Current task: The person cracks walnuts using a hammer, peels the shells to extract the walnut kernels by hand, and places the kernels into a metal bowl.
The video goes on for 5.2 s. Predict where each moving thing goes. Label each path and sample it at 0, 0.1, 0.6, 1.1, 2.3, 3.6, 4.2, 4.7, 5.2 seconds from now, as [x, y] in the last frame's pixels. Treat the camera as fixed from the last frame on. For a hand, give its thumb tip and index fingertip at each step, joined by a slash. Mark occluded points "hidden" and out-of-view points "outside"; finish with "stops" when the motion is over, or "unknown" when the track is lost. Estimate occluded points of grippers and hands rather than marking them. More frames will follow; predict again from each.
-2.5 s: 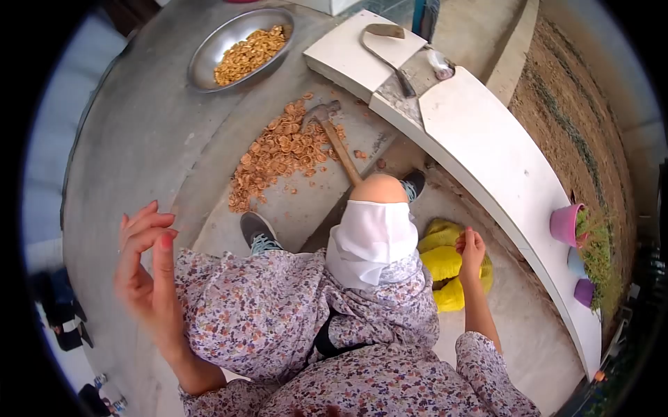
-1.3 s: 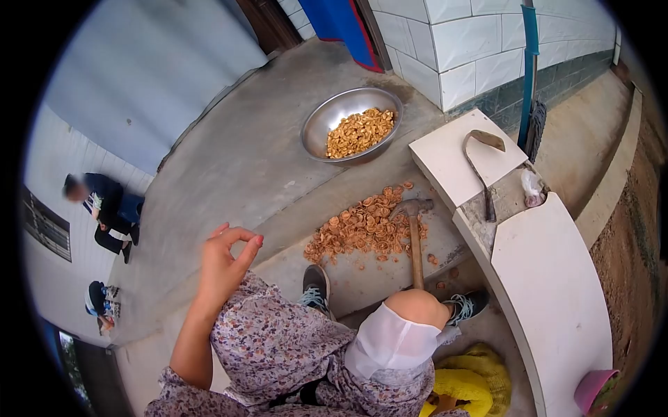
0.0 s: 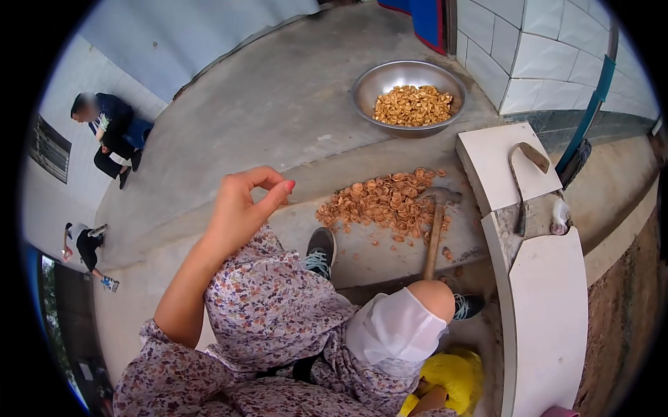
handful of whole walnuts: hidden hidden hidden [442, 405] [364, 232] [338, 207] stops
left hand: [291, 185]/[284, 194] [289, 183]/[284, 194] [271, 179]/[271, 192] [260, 153]/[272, 160] [366, 229]/[372, 235] [364, 272]/[368, 270] [365, 264]/[368, 262] [358, 265]/[361, 263] [364, 257]/[372, 252]
right hand: [424, 358]/[430, 355] [425, 361]/[431, 357] [425, 390]/[430, 387] [470, 394]/[498, 379] [375, 243]/[386, 237] [399, 238]/[404, 234] [400, 239]/[404, 230] [380, 245]/[384, 243] [416, 200]/[428, 193]

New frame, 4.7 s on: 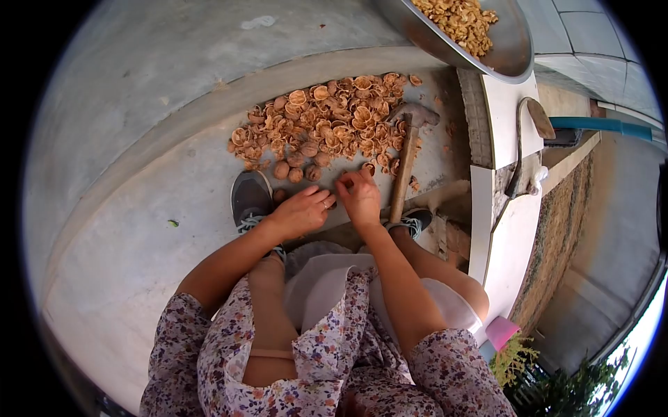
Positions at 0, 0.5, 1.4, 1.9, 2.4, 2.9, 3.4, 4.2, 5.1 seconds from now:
claw hammer with wooden handle: [407, 152] [407, 152] [384, 197] [369, 203] [377, 207] [353, 213] [359, 201] [343, 193] [359, 199]
brown walnut: hidden [312, 173] [342, 174] [341, 176] [342, 175] [341, 170] hidden hidden hidden
left hand: [315, 218]/[316, 212] [321, 206]/[331, 197] [341, 183]/[343, 170] [339, 182]/[341, 167] [337, 186]/[343, 169] [312, 167]/[312, 149] [318, 172]/[317, 156] stops
right hand: [338, 183]/[343, 181] [419, 149]/[434, 139] [367, 205]/[368, 219] [356, 218]/[366, 219] [361, 217]/[367, 226] [341, 226]/[348, 234] [345, 211]/[354, 222] [330, 205]/[343, 213] [340, 210]/[350, 215]

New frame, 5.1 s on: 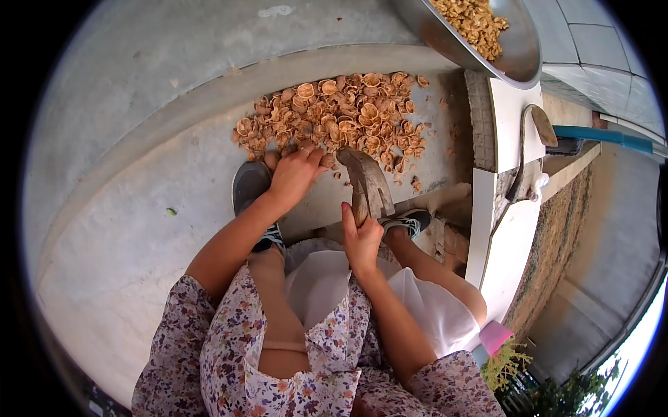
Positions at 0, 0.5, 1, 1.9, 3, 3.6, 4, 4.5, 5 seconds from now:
claw hammer with wooden handle: [362, 195] [364, 196] [345, 188] [342, 191] [344, 196] [346, 209] [343, 204] [330, 188] [331, 189]
left hand: [323, 170]/[321, 152] [303, 156]/[300, 137] [303, 166]/[307, 149] [307, 164]/[303, 144] [317, 170]/[318, 154] [278, 167]/[275, 151] [284, 167]/[284, 151] [290, 165]/[294, 144] [293, 162]/[290, 139]
right hand: [343, 205]/[352, 211] [348, 210]/[357, 218] [333, 200]/[342, 210] [326, 204]/[337, 207] [331, 208]/[343, 207] [331, 223]/[341, 234] [328, 218]/[341, 229] [315, 201]/[330, 210] [309, 206]/[324, 206]

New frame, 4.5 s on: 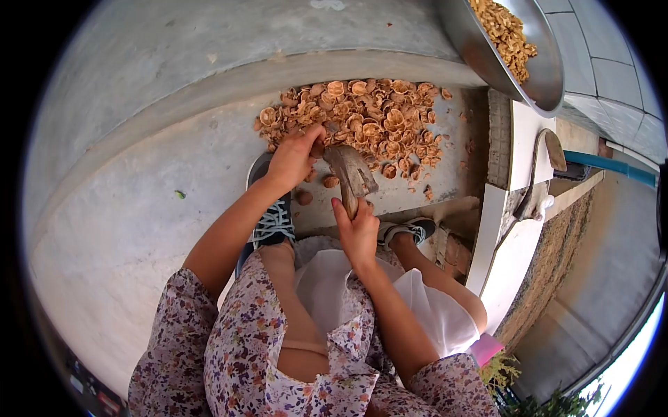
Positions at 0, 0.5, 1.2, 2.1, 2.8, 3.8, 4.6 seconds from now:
claw hammer with wooden handle: [351, 188] [351, 189] [355, 205] [344, 197] [359, 214] [343, 203] [437, 172]
left hand: [311, 160]/[318, 140] [315, 158]/[315, 134] [308, 190]/[319, 175] [307, 175]/[312, 154] [305, 207]/[305, 202] [312, 181]/[312, 153] [313, 177]/[318, 151]
right hand: [336, 200]/[348, 210] [328, 204]/[342, 205] [339, 218]/[349, 229] [332, 217]/[342, 222] [342, 228]/[352, 231] [330, 218]/[341, 221] [429, 173]/[438, 177]

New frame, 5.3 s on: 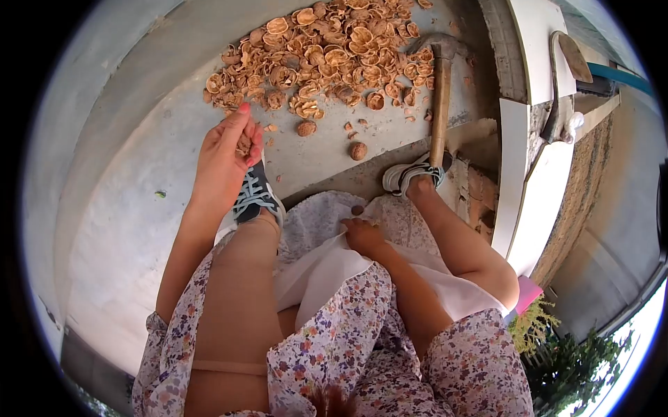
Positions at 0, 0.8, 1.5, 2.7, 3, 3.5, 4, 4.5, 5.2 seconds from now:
cracked walnut: [244, 144] [261, 140] [313, 93] [304, 95] [250, 96] [281, 82] [206, 111] [129, 236] [125, 219]
whole round walnut: [357, 210] [364, 183] [384, 103] hidden hidden hidden hidden hidden hidden
left hand: [241, 107]/[245, 132] [263, 95]/[261, 131] [303, 59]/[339, 51] [307, 87]/[318, 81] [254, 86]/[264, 81] [279, 75]/[293, 66] [202, 107]/[216, 86] [100, 231]/[112, 187] [101, 213]/[112, 173]
right hand: [346, 224]/[347, 216] [345, 197]/[348, 203] [349, 95]/[342, 47] [364, 199]/[368, 192] [338, 213]/[352, 206] [350, 175]/[350, 162] [469, 278]/[477, 239] [541, 310]/[550, 306] unknown

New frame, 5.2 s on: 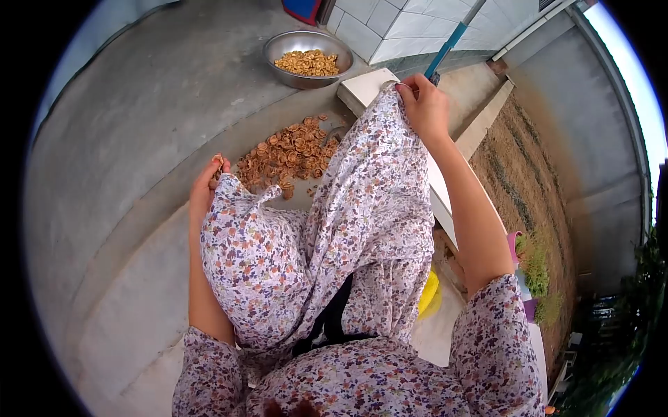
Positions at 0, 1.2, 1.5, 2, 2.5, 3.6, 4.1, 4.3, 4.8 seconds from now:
cracked walnut: [217, 175] [279, 163] [257, 163] [283, 163] [278, 160] [291, 116] [301, 112] [299, 116] [300, 118]
whole round walnut: hidden [310, 159] [308, 161] [304, 165] [307, 153] [316, 111] [318, 112] stops
left hand: [214, 161]/[220, 156] [278, 159]/[281, 160] [256, 160]/[256, 159] [280, 161]/[282, 163] [275, 153]/[286, 149] [287, 112]/[299, 106] [294, 112]/[300, 111] stops
right hand: [400, 85]/[405, 86] [296, 162]/[294, 154] [298, 205]/[285, 202] [292, 169]/[289, 158] [293, 157]/[291, 142] [301, 114]/[299, 103] [305, 113]/[306, 102] [303, 120]/[300, 108] [306, 120]/[304, 109]

